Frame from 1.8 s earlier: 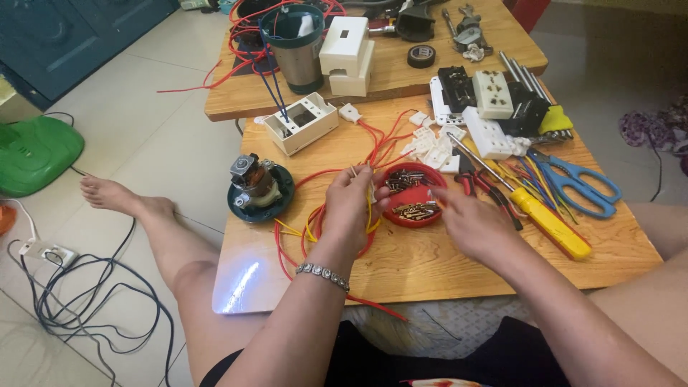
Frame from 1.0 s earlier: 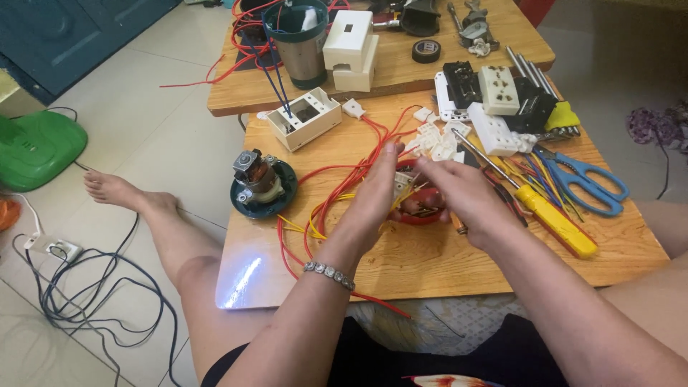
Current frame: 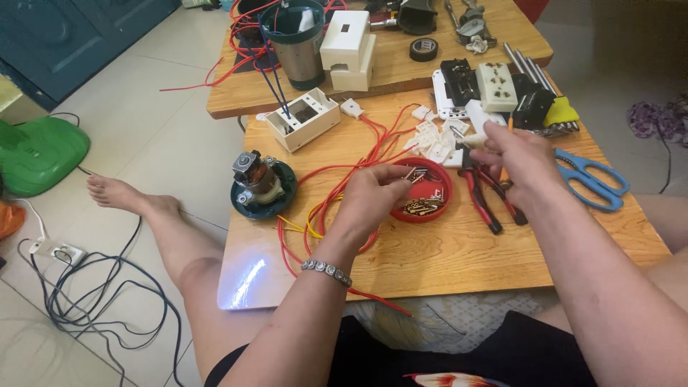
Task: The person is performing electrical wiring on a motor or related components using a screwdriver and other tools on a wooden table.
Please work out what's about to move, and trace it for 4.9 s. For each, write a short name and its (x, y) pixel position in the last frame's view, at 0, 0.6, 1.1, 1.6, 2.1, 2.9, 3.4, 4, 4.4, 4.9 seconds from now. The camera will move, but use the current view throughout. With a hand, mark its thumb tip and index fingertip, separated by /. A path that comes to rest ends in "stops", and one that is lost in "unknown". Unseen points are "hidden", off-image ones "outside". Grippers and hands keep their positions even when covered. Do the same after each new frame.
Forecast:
large yellow and red screwdriver: (523, 190) (523, 190) (528, 193) (544, 214) (467, 259) (472, 260) (473, 265) (471, 262) (475, 253) (481, 253)
small orange screwdriver: (507, 151) (487, 177) (493, 201) stops
yellow wire: (315, 223) (314, 221) (362, 224) stops
white plug casing: (473, 140) (458, 133) stops
left hand: (408, 186)/(409, 172) (384, 180)/(385, 175) (381, 183)/(375, 175) (377, 168)/(381, 177) (362, 167)/(370, 175) (365, 166)/(374, 174) (369, 166)/(376, 173) (369, 162)/(371, 169) (367, 163)/(372, 173) (370, 167)/(373, 177)
right hand: (491, 121)/(501, 134) (490, 192)/(495, 185) (522, 211)/(539, 200) (562, 226)/(563, 228) (467, 280)/(463, 274) (474, 281)/(465, 277) (492, 261)/(458, 277) (482, 270)/(464, 281) (485, 263)/(472, 273) (479, 261)/(475, 256)

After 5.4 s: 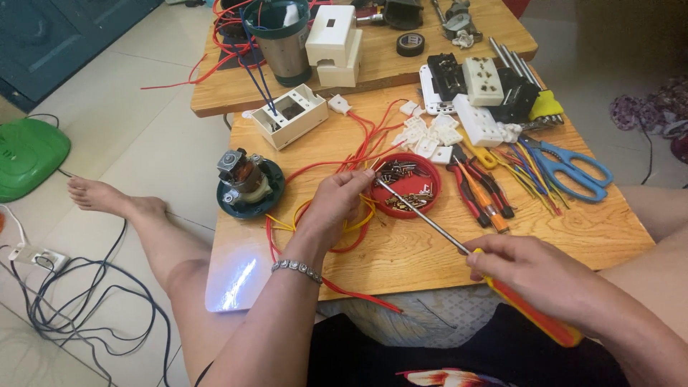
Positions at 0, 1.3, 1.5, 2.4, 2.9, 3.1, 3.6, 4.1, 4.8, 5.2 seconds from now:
large yellow and red screwdriver: (477, 258) (479, 265) (476, 269) (465, 268) (462, 271) (462, 272) (484, 251) (476, 253) (457, 267) (459, 267)
yellow wire: (357, 223) (355, 224) (355, 226) (356, 224) (355, 225) (355, 225) (295, 218) (300, 220) (355, 224) (359, 221)
left hand: (370, 172)/(370, 186) (369, 169)/(371, 180) (370, 171)/(370, 182) (366, 169)/(368, 179) (364, 175)/(369, 180) (367, 174)/(371, 182) (392, 195)/(387, 191) (392, 178)/(389, 177) (364, 169)/(368, 163) (370, 170)/(369, 163)
right hand: (478, 261)/(467, 266) (470, 284)/(480, 266) (482, 270)/(474, 291) (479, 261)/(460, 290) (476, 259)/(454, 284) (459, 277)/(457, 292) (490, 240)/(465, 256) (481, 245)/(457, 258) (461, 265)/(439, 278) (462, 259)/(439, 273)

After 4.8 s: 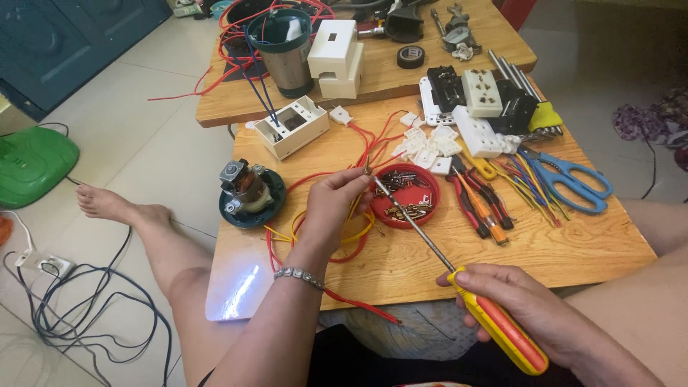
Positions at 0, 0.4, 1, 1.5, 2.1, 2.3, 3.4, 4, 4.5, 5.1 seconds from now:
large yellow and red screwdriver: (458, 277) (459, 277) (462, 276) (466, 273) (469, 272) (476, 266) (470, 274) (463, 280) (452, 286) (451, 295)
left hand: (365, 179)/(370, 173) (371, 181)/(371, 173) (373, 180)/(374, 172) (373, 180)/(374, 173) (374, 181)/(375, 173) (378, 183)/(380, 175) (373, 181)/(376, 175) (365, 178)/(373, 181) (359, 190)/(362, 195) (366, 188)/(369, 191)
right hand: (461, 275)/(440, 288) (462, 269)/(440, 283) (470, 265)/(440, 286) (476, 262)/(441, 283) (483, 260)/(444, 283) (487, 252)/(450, 278) (483, 262)/(443, 286) (478, 267)/(438, 289) (464, 285)/(432, 290) (447, 301)/(448, 302)

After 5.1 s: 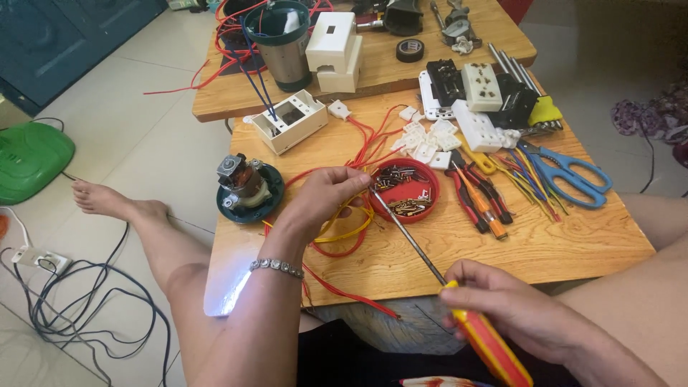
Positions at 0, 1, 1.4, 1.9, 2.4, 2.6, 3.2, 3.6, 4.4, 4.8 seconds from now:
left hand: (365, 181)/(368, 185) (369, 183)/(373, 189) (363, 182)/(367, 188) (362, 181)/(365, 187) (361, 179)/(364, 188) (361, 180)/(363, 185) (362, 180)/(364, 187) (361, 177)/(363, 183) (361, 174)/(359, 189) (359, 169)/(352, 187)
right hand: (447, 295)/(448, 296) (454, 301)/(421, 275) (449, 322)/(422, 271) (448, 315)/(440, 287) (452, 302)/(445, 280) (461, 277)/(439, 293) (454, 295)/(445, 277) (454, 293)/(446, 275) (454, 300)/(447, 275) (463, 270)/(434, 287)

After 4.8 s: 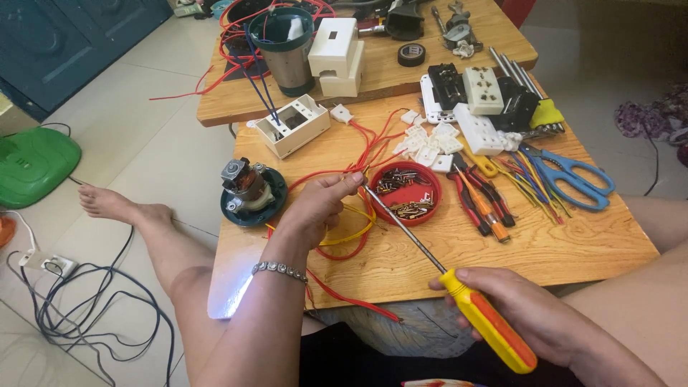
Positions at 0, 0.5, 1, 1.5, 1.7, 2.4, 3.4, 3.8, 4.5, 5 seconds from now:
large yellow and red screwdriver: (449, 279) (445, 279) (448, 276) (450, 270) (450, 270) (456, 276) (453, 278) (458, 281) (458, 280) (471, 279)
yellow wire: (348, 236) (347, 236) (346, 238) (348, 235) (348, 236) (348, 236) (352, 235) (357, 232) stops
left hand: (359, 172)/(353, 191) (356, 173)/(357, 187) (356, 173)/(358, 186) (355, 173)/(354, 186) (355, 173)/(357, 184) (355, 173)/(358, 179) (356, 172)/(359, 180) (366, 172)/(363, 184) (367, 169)/(365, 178) (370, 171)/(371, 180)
right hand: (463, 272)/(434, 290) (457, 276)/(432, 293) (451, 293)/(442, 277) (459, 286)/(451, 276) (466, 273)/(448, 279) (476, 270)/(441, 293) (468, 269)/(437, 286) (466, 278)/(445, 270) (466, 272)/(436, 266) (485, 269)/(444, 261)

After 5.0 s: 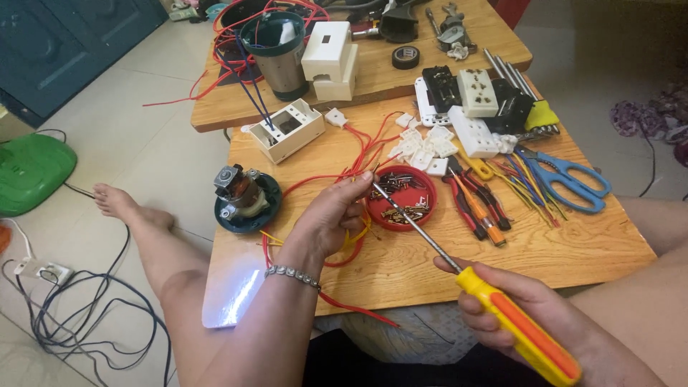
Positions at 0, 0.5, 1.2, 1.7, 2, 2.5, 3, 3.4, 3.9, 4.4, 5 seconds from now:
large yellow and red screwdriver: (470, 282) (486, 248) (481, 253) (471, 257) (461, 248) (474, 247) (428, 211) (428, 220) (439, 211) (446, 224) (446, 285)
white plug with red cord: (335, 117) (335, 117) (335, 117) (335, 117) (325, 112) (326, 62) (374, 274) (397, 237) (399, 229) (362, 153) (382, 174)
yellow wire: (355, 235) (305, 235) (272, 264) stops
left hand: (365, 175)/(367, 184) (409, 209)/(401, 209) (337, 202)/(328, 174) (352, 165)/(344, 153) (361, 154)/(348, 154) (348, 146)/(349, 136) (366, 198)/(371, 192) (356, 204)/(359, 199) (373, 225)/(385, 194) (361, 163)/(363, 151) (378, 186)/(379, 172)
right hand: (483, 271)/(442, 264) (496, 236)/(467, 230) (490, 244)/(462, 238) (479, 246)/(453, 242) (467, 239)/(442, 235) (475, 240)/(449, 231) (402, 208)/(406, 186) (391, 226)/(408, 208) (406, 223)/(421, 197) (430, 247)/(431, 198) (454, 289)/(434, 267)

